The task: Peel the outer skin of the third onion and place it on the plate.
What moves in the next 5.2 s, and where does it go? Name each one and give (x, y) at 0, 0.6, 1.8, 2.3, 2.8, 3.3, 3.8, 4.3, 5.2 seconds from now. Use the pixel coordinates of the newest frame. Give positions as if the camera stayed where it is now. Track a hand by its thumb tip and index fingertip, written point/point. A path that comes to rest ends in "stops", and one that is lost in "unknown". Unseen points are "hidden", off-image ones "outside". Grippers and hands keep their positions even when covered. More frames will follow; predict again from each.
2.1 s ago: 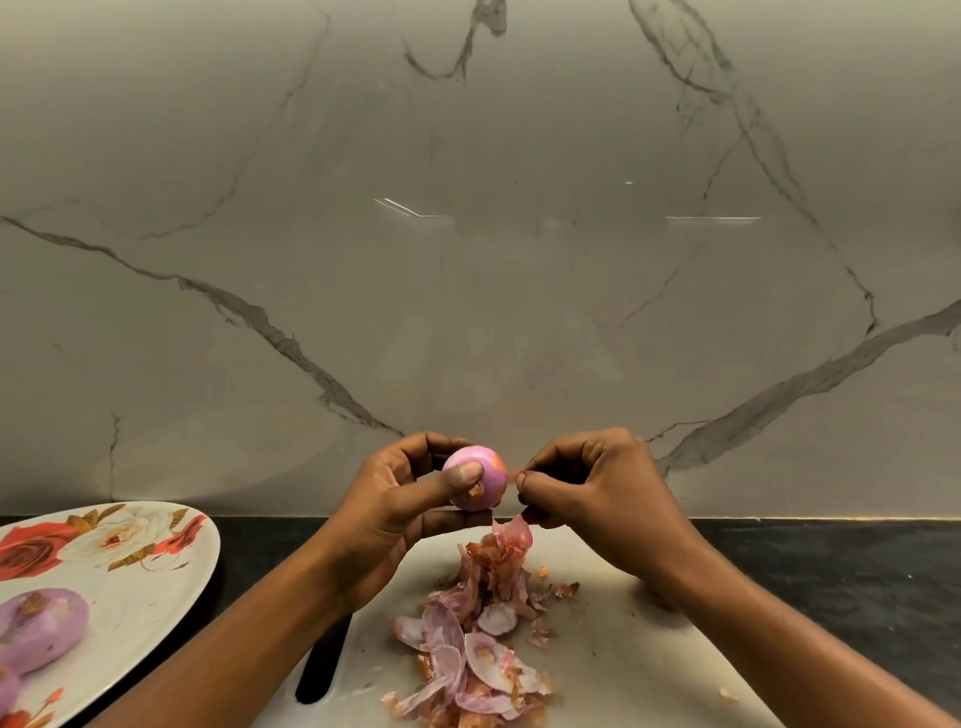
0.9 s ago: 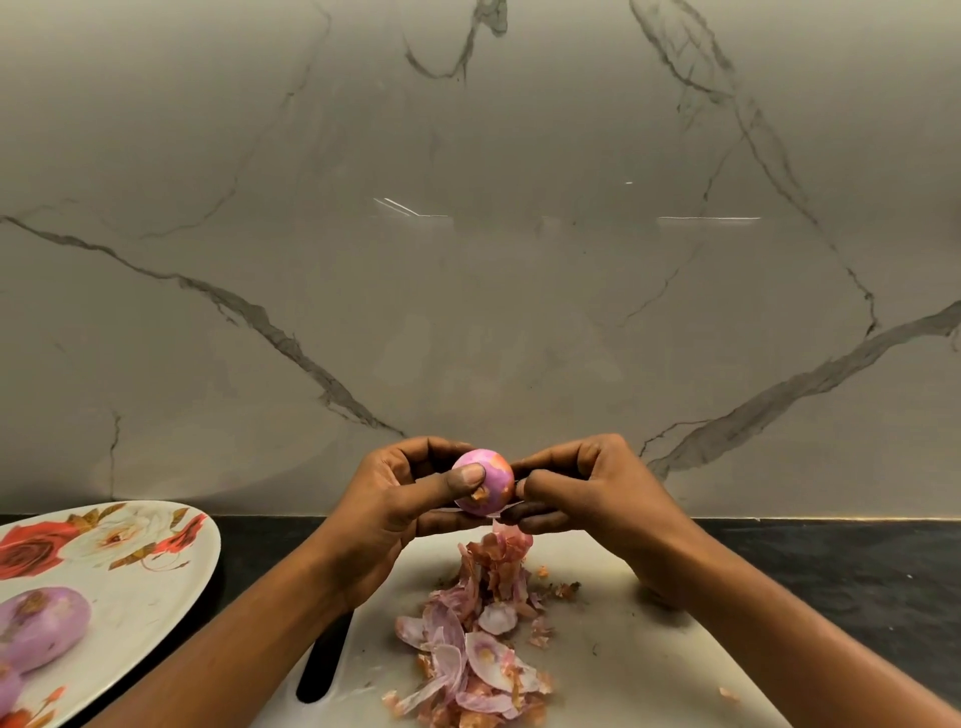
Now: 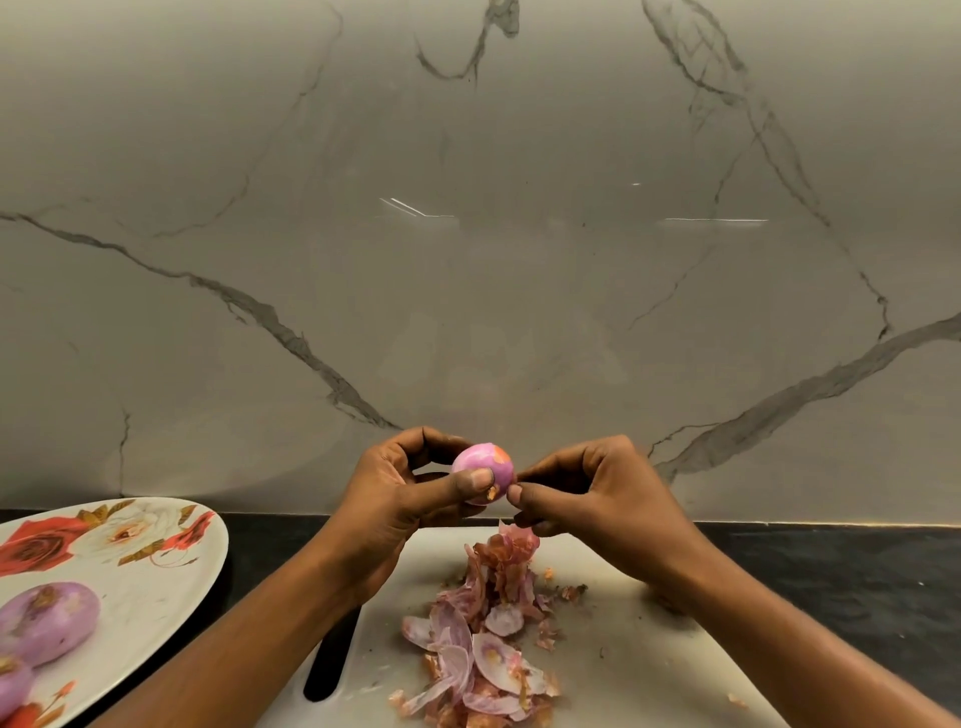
small pink onion: (483, 473) (484, 471) (475, 478) (476, 476) (472, 476) (488, 492) stops
left hand: (485, 485)/(471, 451) (482, 477)/(475, 447) (450, 461)/(486, 449) (460, 458)/(489, 440) (457, 462)/(488, 440) (495, 494)/(494, 457) (484, 492)/(490, 451) (483, 494)/(489, 451) (500, 504)/(490, 455)
right hand: (518, 493)/(514, 488) (532, 483)/(527, 485) (563, 470)/(563, 483) (517, 501)/(512, 506) (541, 514)/(532, 498) (515, 490)/(517, 494) (533, 479)/(529, 487) (537, 480)/(525, 488) (519, 484)/(512, 467)

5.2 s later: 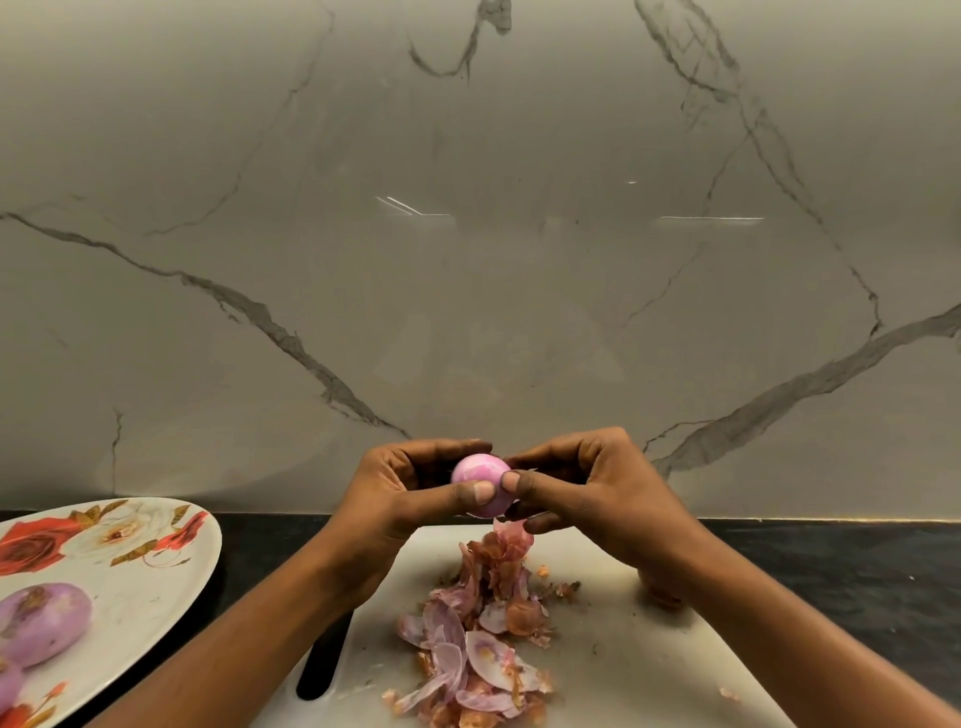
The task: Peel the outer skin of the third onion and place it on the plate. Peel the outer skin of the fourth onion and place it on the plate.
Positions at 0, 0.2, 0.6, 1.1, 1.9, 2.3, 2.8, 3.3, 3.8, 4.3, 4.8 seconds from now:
small pink onion: (483, 486) (481, 478) (480, 475) (450, 450) (478, 477) (479, 476) (478, 474) (487, 487) (456, 465) (214, 510) outside
left hand: (494, 502)/(484, 453) (480, 484)/(478, 443) (478, 487)/(474, 440) (427, 434)/(470, 417) (456, 455)/(491, 441) (482, 476)/(499, 441) (486, 467)/(491, 437) (497, 486)/(494, 447) (449, 448)/(470, 421) (214, 522)/(207, 460) outside
right hand: (513, 482)/(505, 465) (529, 476)/(517, 465) (510, 482)/(514, 472) (538, 462)/(544, 470) (512, 483)/(504, 473) (517, 483)/(517, 487) (515, 490)/(513, 480) (522, 488)/(512, 492) (547, 462)/(539, 495) (496, 509)/(528, 542) (489, 517)/(507, 536)

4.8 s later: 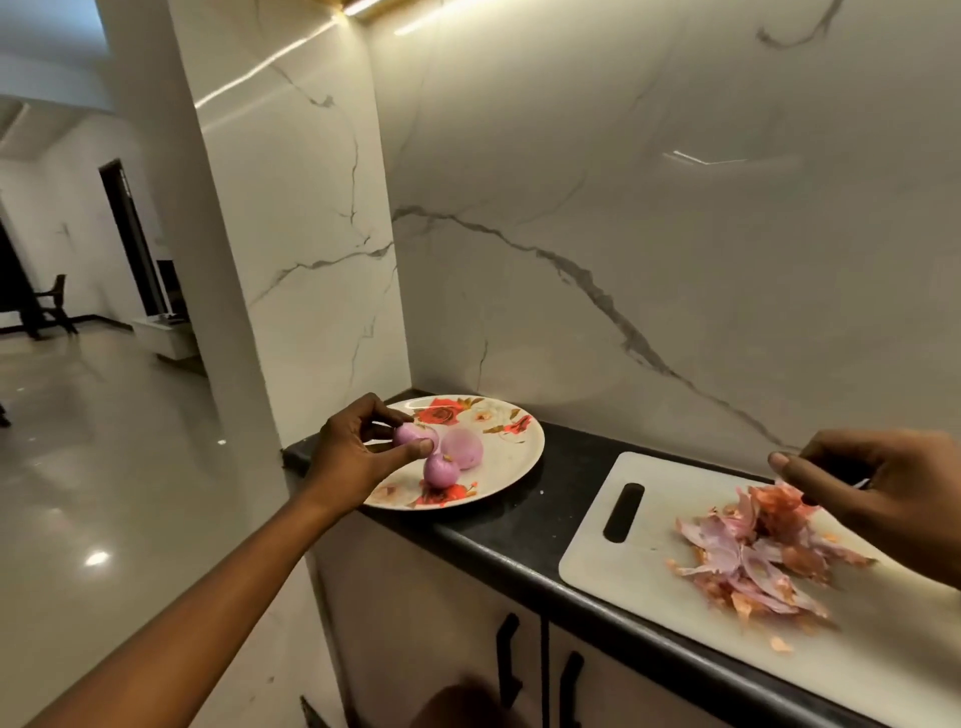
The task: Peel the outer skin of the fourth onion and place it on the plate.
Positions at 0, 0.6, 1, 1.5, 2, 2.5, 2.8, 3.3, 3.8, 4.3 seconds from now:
small pink onion: (416, 440) (407, 458) (407, 454) (407, 454) hidden hidden hidden hidden hidden hidden
small orange-brown onion: outside outside outside outside outside (883, 487) (862, 458) (866, 457) (878, 449) (879, 425)
large brown onion skin: hidden hidden hidden hidden hidden hidden hidden hidden (795, 402) (781, 505)
left hand: (431, 444)/(404, 427) (422, 449)/(407, 426) (541, 432)/(535, 414) (799, 422)/(787, 406) (830, 428)/(820, 431) (859, 441)/(854, 443) (848, 437)/(844, 415) (824, 428)/(840, 419) (787, 386)/(781, 392) (805, 487)/(802, 484)
right hand: (783, 459)/(799, 480) (775, 467)/(800, 500) (780, 464)/(812, 500) (804, 447)/(844, 483) (960, 563)/outside (856, 480)/(857, 458) (830, 467)/(846, 435) (826, 459)/(845, 423) (864, 455)/(847, 414) (869, 448)/(858, 388)

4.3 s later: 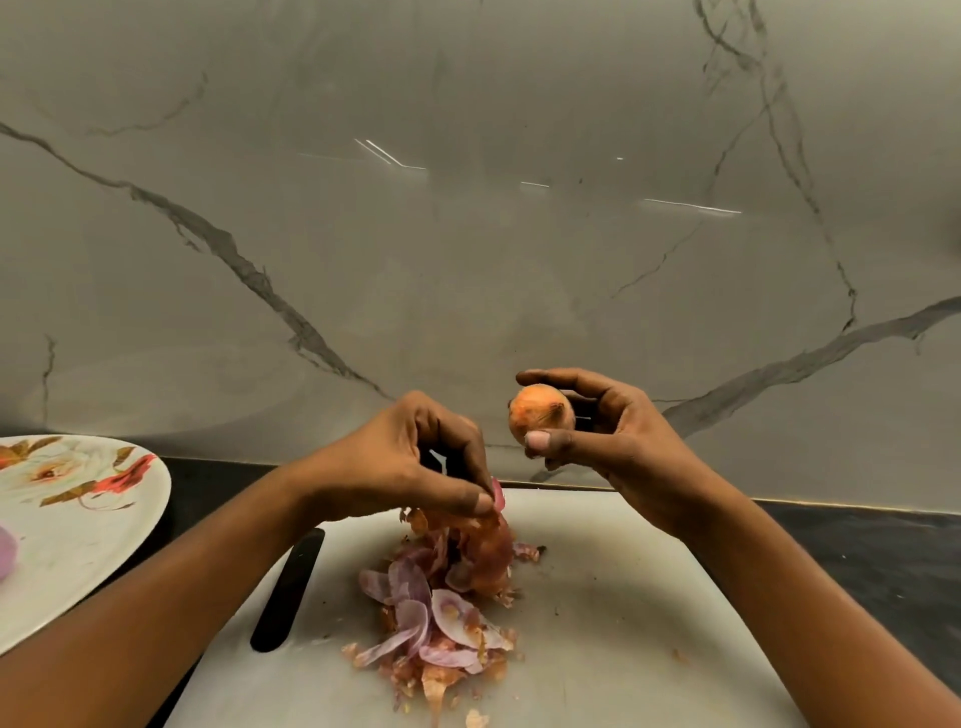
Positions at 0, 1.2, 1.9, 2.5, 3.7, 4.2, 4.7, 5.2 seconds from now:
small orange-brown onion: (541, 417) (486, 415) (460, 411) (470, 427) (463, 433) (504, 410) stops
large brown onion skin: (468, 528) (596, 591) stops
left hand: (489, 502)/(485, 499) (466, 390)/(498, 396) (459, 381)/(482, 405) (481, 397)/(496, 417) (485, 383)/(487, 426) (496, 414)/(501, 388) (492, 438)/(505, 392) (481, 426)/(495, 392)
right hand: (537, 447)/(525, 383) (516, 447)/(510, 392) (529, 441)/(519, 404) (494, 467)/(498, 409) (498, 458)/(495, 402) (528, 417)/(520, 383) (524, 432)/(514, 400) (528, 428)/(515, 389)

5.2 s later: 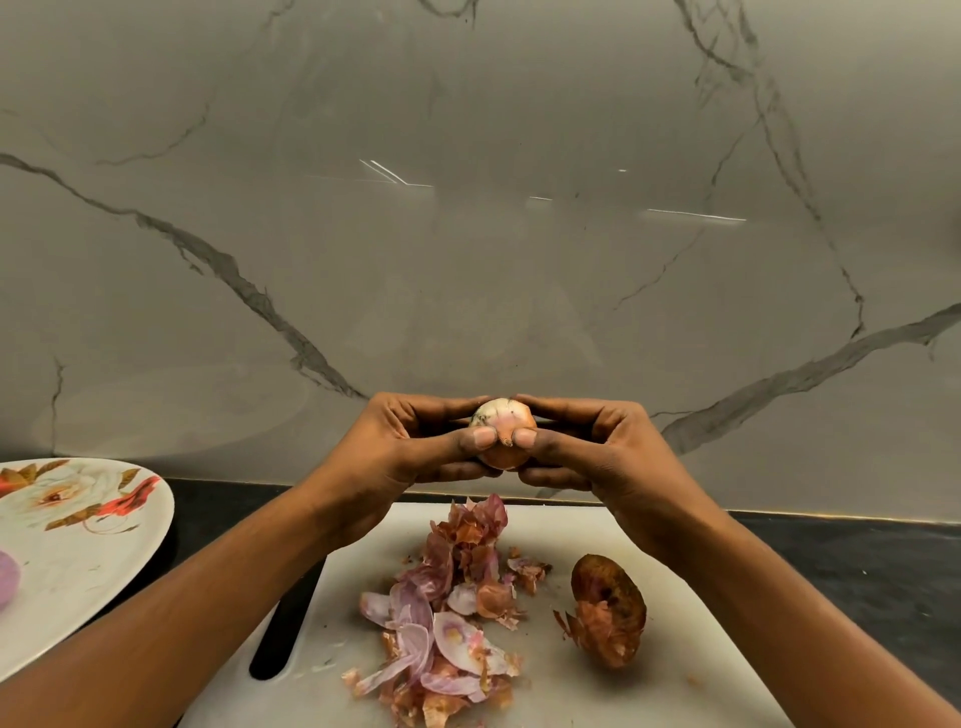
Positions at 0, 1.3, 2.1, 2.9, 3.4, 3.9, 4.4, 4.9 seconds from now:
small orange-brown onion: (503, 434) (488, 476) (509, 446) (483, 431) (506, 453) (509, 455) (508, 461) (503, 450)
left hand: (481, 443)/(496, 407) (476, 432)/(482, 435) (502, 483)/(479, 436) (485, 477)/(477, 407) (495, 474)/(508, 427) (486, 459)/(507, 422) (494, 475)/(512, 430) (482, 461)/(500, 422)
right hand: (530, 444)/(516, 404) (504, 474)/(486, 452) (535, 442)/(507, 429) (519, 485)/(506, 452) (516, 460)/(496, 438) (523, 452)/(490, 442) (522, 459)/(495, 446) (515, 460)/(491, 435)

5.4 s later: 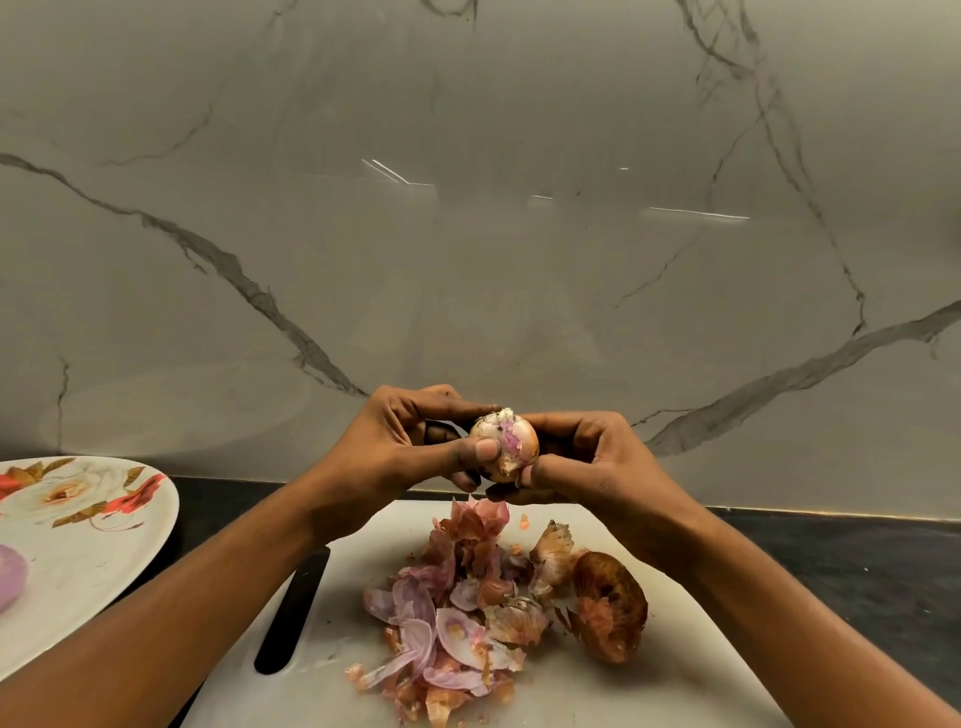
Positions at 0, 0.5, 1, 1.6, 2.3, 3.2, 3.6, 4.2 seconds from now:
small orange-brown onion: (505, 444) (506, 443) (500, 440) (493, 431) (477, 410) (490, 439) stops
left hand: (482, 454)/(501, 418) (482, 447)/(499, 415) (491, 445)/(496, 415) (484, 436)/(490, 404) (456, 401)/(477, 390) (487, 434)/(491, 414) (493, 439)/(495, 416) (485, 434)/(495, 411)
right hand: (520, 472)/(498, 432) (514, 472)/(499, 429) (512, 469)/(506, 425) (520, 458)/(513, 461) (526, 479)/(529, 480) (529, 437)/(525, 426) (518, 445)/(520, 442) (513, 447)/(510, 414)

